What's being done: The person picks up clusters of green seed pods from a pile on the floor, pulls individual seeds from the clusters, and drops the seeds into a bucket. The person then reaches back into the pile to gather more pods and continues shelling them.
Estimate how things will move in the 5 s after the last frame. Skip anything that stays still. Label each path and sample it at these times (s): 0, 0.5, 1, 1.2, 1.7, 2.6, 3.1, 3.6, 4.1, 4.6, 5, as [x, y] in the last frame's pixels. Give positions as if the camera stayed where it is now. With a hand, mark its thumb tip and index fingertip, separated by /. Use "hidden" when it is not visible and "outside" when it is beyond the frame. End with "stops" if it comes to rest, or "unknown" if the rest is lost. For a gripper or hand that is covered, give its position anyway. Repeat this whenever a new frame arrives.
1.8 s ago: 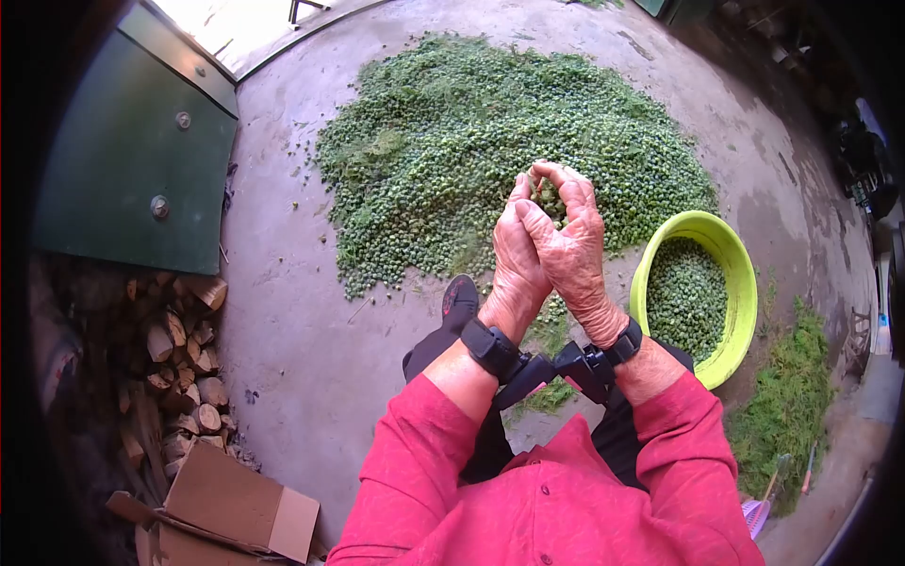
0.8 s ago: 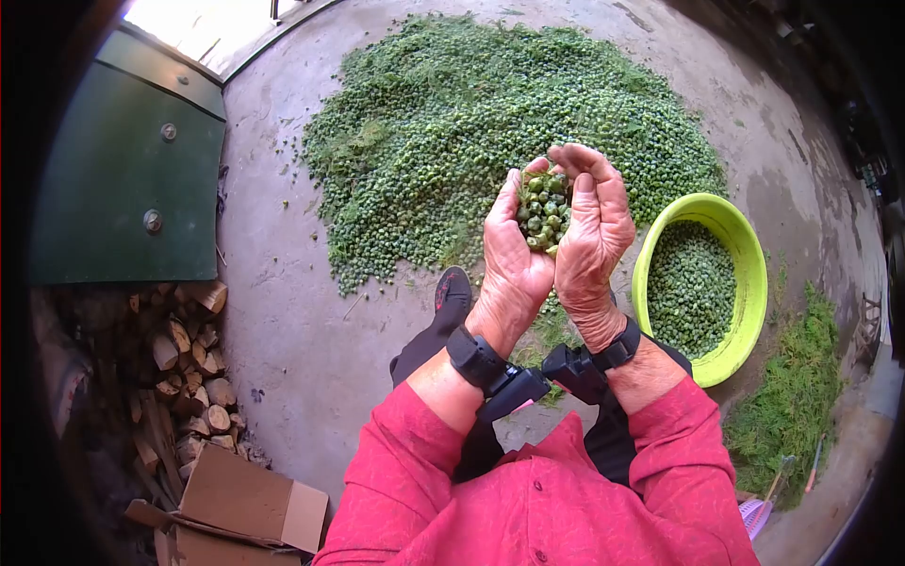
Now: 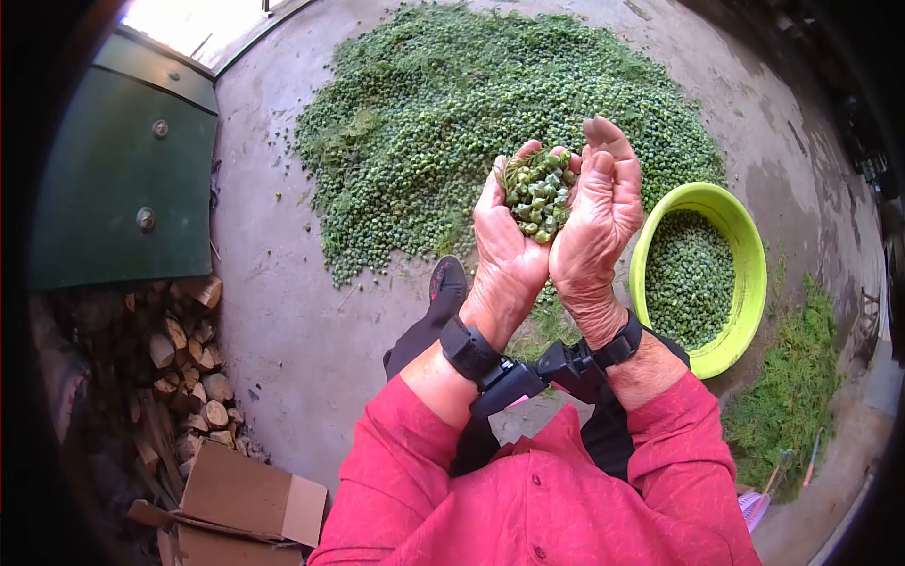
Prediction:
handful of green seed pods: [537, 194] [537, 195] [516, 182] [511, 182] [517, 189] [523, 198] [533, 206] [539, 205] [529, 204] [531, 201] [538, 203]
left hand: [497, 158]/[532, 142] [496, 161]/[530, 146] [474, 157]/[506, 136] [467, 157]/[497, 134] [473, 158]/[508, 141] [484, 159]/[521, 143] [498, 161]/[531, 147] [503, 162]/[541, 153] [514, 164]/[536, 155] [496, 155]/[533, 149] [517, 155]/[545, 149]
right hand: [601, 151]/[598, 124] [626, 148]/[615, 121] [601, 155]/[575, 144] [581, 165]/[550, 157] [627, 127]/[602, 125] [545, 153]/[545, 145] [543, 157]/[548, 153] [560, 137]/[554, 142] [529, 164]/[525, 147] [557, 137]/[555, 135] [558, 137]/[551, 140]

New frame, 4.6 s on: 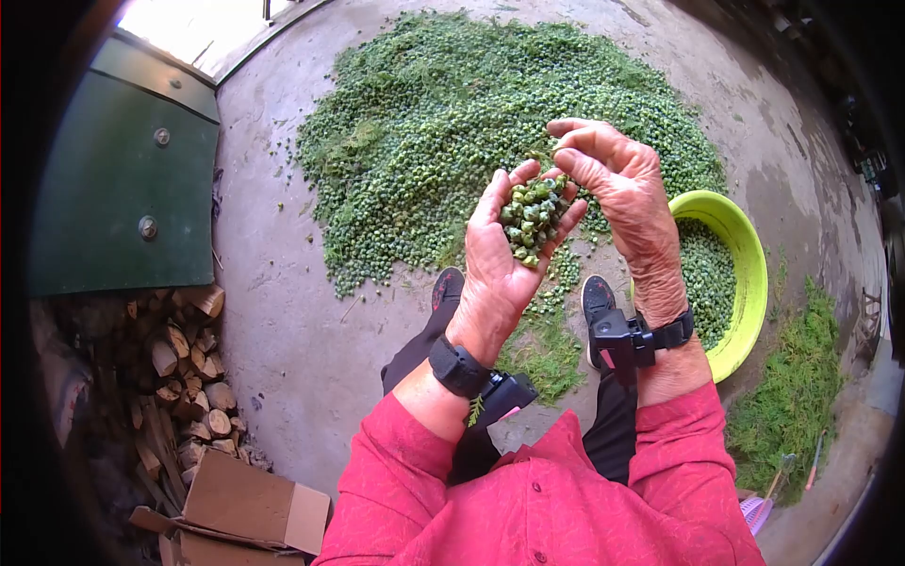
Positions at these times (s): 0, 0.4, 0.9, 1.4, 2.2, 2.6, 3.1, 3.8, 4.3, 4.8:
handful of green seed pods: [533, 218] [540, 220] [553, 235] [508, 226] [540, 498] [530, 521] [556, 490] [550, 457] [552, 459] [535, 454]
left hand: [498, 172]/[534, 166] [519, 172]/[546, 166] [542, 187]/[561, 186] [482, 185]/[501, 178] [449, 505]/[515, 474] [472, 522]/[476, 499] [536, 486]/[539, 474] [533, 477]/[528, 411] [554, 532]/[563, 459] [503, 506]/[527, 463]
right hand: [559, 155]/[556, 153] [560, 155]/[552, 157] [583, 137]/[581, 139] [560, 365]/[541, 347] [633, 438]/[580, 436] [617, 479]/[561, 479] [590, 442]/[567, 435] [583, 420]/[553, 417] [583, 420]/[553, 427] [569, 417]/[534, 425]

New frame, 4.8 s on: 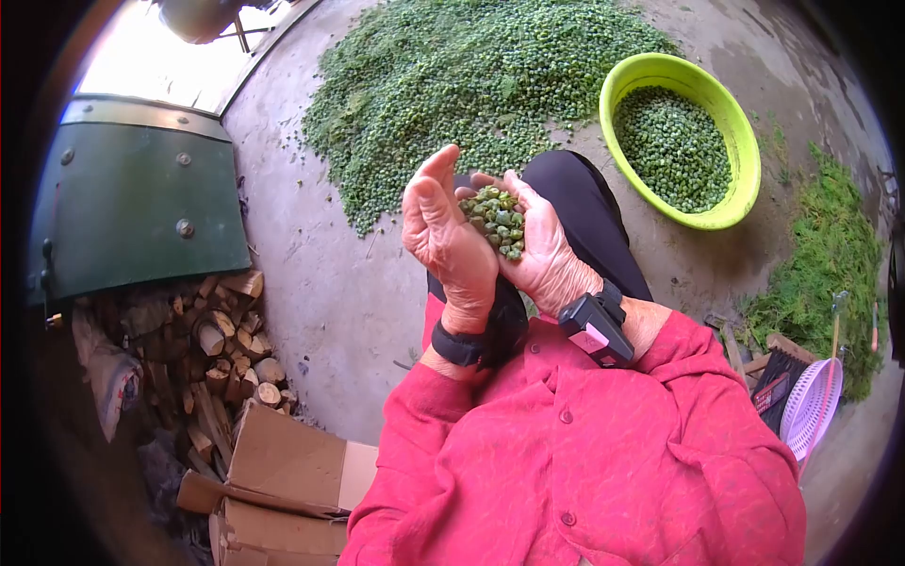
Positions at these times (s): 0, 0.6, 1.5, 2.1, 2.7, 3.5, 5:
handful of green seed pods: [495, 219] [495, 223] [506, 212] [499, 213] [588, 140] hidden hidden
left hand: [419, 180]/[443, 158] [426, 185]/[444, 164] [478, 193]/[479, 190] [460, 181]/[462, 180] [470, 175]/[475, 172] [481, 179]/[489, 176] [483, 183]/[506, 178]
right hand: [512, 172]/[477, 179] [508, 175]/[480, 184] [505, 165]/[480, 176] [490, 170]/[474, 181] [611, 110]/[592, 109] [498, 174]/[494, 171] [510, 179]/[507, 181]

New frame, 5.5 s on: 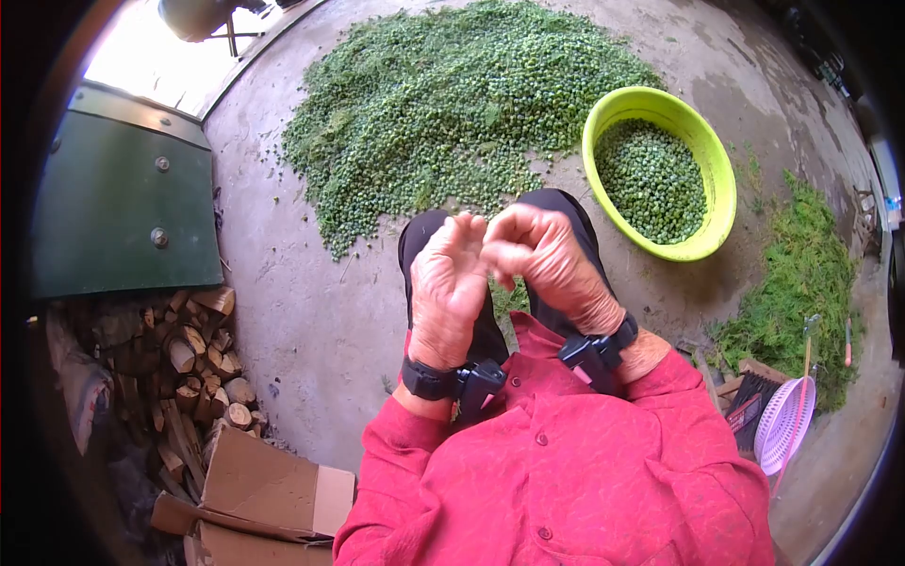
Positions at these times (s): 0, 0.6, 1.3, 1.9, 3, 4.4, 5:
handful of green seed pods: hidden hidden hidden hidden hidden [425, 90] [455, 85]
left hand: [452, 215]/[469, 215] [294, 296]/[293, 288] [303, 209]/[301, 203] [314, 181]/[317, 172] [306, 182]/[311, 184] [358, 125]/[377, 121] [421, 71]/[447, 56]
right hand: [494, 241]/[498, 238] [696, 165]/[687, 155] [508, 116]/[504, 115] [448, 173]/[448, 163] [436, 181]/[434, 159] [417, 66]/[418, 64] [474, 27]/[452, 34]

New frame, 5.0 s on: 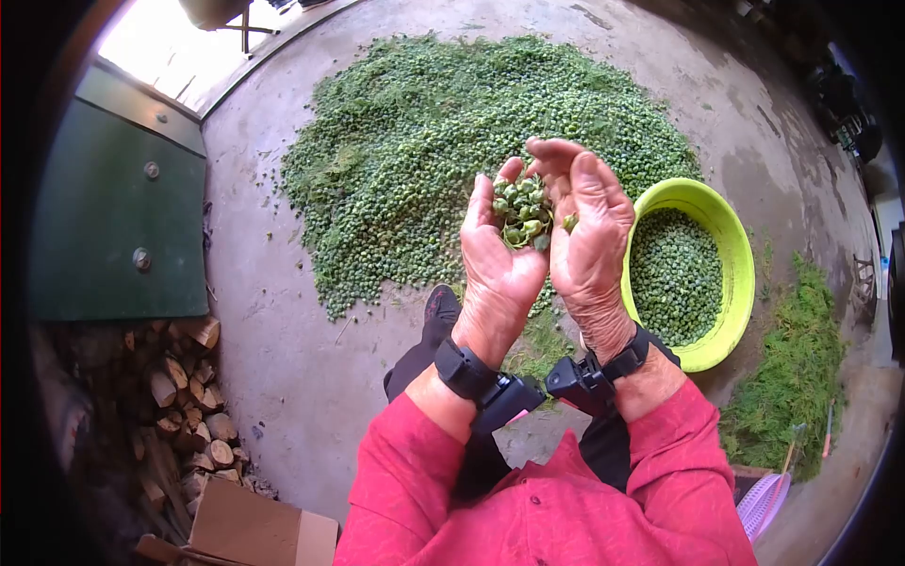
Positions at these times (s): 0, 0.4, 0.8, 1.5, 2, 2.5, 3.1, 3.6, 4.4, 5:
handful of green seed pods: [522, 211] [538, 215] [524, 201] [512, 191] [506, 189] [518, 192] [518, 193] [540, 199] [537, 209] [511, 192]
left hand: [479, 178]/[516, 162] [508, 180]/[541, 170] [483, 175]/[516, 158] [468, 171]/[500, 149] [463, 168]/[498, 144] [483, 166]/[518, 149] [492, 163]/[525, 149] [523, 163]/[541, 153] [520, 172]/[539, 171] [479, 165]/[506, 155]
right hand: [582, 156]/[543, 149] [609, 130]/[569, 129] [559, 163]/[555, 153] [545, 178]/[535, 159] [548, 204]/[533, 190] [539, 193]/[529, 184] [530, 221]/[526, 208] [568, 161]/[566, 153] [579, 140]/[578, 136] [552, 188]/[547, 170]

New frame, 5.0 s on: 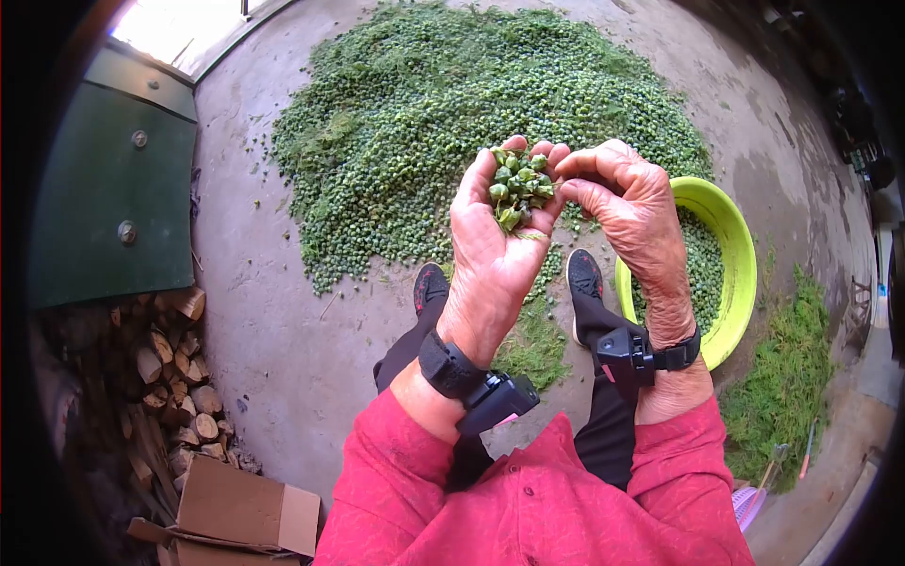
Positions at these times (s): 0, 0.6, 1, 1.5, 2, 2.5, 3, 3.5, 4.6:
handful of green seed pods: [519, 187] [543, 202] [552, 218] [550, 213] [542, 216] [531, 214] [516, 196] [524, 199] [532, 217]
left hand: [484, 152]/[517, 142] [522, 160]/[551, 157] [540, 171]/[565, 175] [541, 170]/[564, 165] [531, 163]/[549, 170] [531, 166]/[549, 170] [492, 154]/[515, 151] [494, 158]/[517, 150] [530, 172]/[537, 164]
right hand: [568, 188]/[564, 167] [583, 153]/[578, 148] [585, 151]/[584, 148] [579, 152]/[577, 150] [563, 165]/[563, 158] [602, 151]/[598, 148] [543, 197]/[540, 179] [553, 170]/[547, 149] [575, 149]/[572, 144]

